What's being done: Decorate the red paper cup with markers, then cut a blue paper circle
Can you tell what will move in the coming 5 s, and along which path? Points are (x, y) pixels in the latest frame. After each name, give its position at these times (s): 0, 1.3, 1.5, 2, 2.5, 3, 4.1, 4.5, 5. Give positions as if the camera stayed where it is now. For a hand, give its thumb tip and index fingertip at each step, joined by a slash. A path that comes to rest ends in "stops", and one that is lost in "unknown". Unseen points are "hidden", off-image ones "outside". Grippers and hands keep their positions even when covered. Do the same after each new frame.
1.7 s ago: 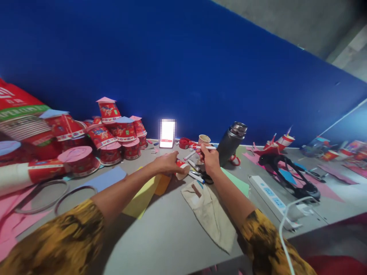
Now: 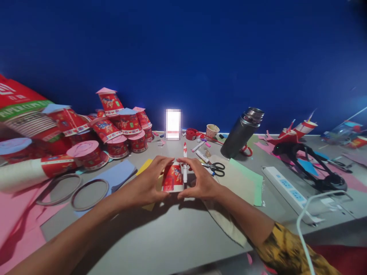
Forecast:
red paper cup: (173, 176) (157, 162) (157, 163) stops
white marker with red tip: (185, 165) (197, 163) (197, 165) (195, 167) (196, 164) (195, 164) (196, 164) (193, 166) (195, 159)
left hand: (174, 192)/(177, 161) (157, 170)/(151, 151) (157, 170)/(151, 151) (157, 170)/(152, 152) (154, 172)/(152, 152) (157, 175)/(155, 151) stops
right hand: (176, 200)/(177, 159) (195, 159)/(195, 163) (194, 159)/(195, 166) (190, 163)/(194, 167) (191, 158)/(193, 165) (193, 161)/(191, 163) (191, 163)/(191, 165) (187, 166)/(186, 167) (190, 154)/(193, 159)

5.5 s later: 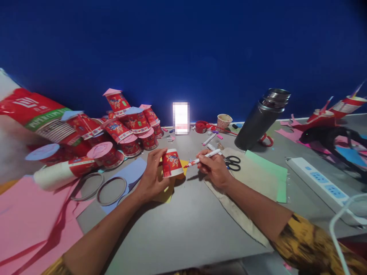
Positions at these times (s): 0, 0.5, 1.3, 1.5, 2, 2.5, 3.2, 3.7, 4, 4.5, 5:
white marker with red tip: (202, 158) (204, 169) (204, 160) (205, 158) (203, 159) (203, 159) (204, 156) (202, 168) (201, 170) (201, 173) (201, 173)
left hand: (169, 175)/(168, 150) (169, 175)/(169, 151) (170, 171)/(165, 150) (171, 170)/(164, 149) (166, 170)/(162, 148) (165, 170)/(159, 148) (168, 173)/(165, 148) (171, 176)/(168, 149) (172, 175)/(170, 151) (176, 175)/(171, 152) (176, 175)/(172, 152)
right hand: (197, 156)/(199, 158) (192, 171)/(195, 173) (197, 155)/(199, 162) (200, 153)/(202, 158) (198, 154)/(201, 159) (198, 157)/(199, 160) (197, 157)/(196, 159) (192, 170)/(191, 171) (191, 172)/(190, 174) (190, 173)/(188, 175) (189, 174)/(187, 177)

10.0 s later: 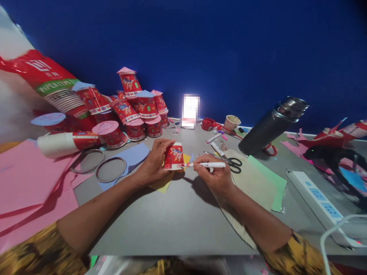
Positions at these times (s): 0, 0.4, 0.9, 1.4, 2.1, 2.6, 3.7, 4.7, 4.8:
white marker with red tip: (204, 164) (206, 159) (207, 158) (210, 158) (204, 169) (209, 163) stops
left hand: (178, 165)/(177, 142) (176, 172)/(173, 141) (175, 170)/(177, 145) (173, 170)/(177, 144) stops
right hand: (194, 164)/(193, 168) (197, 160)/(196, 161) (197, 158)/(196, 158) (198, 158)/(199, 159) (194, 167)/(194, 171) (197, 162)/(198, 165) stops

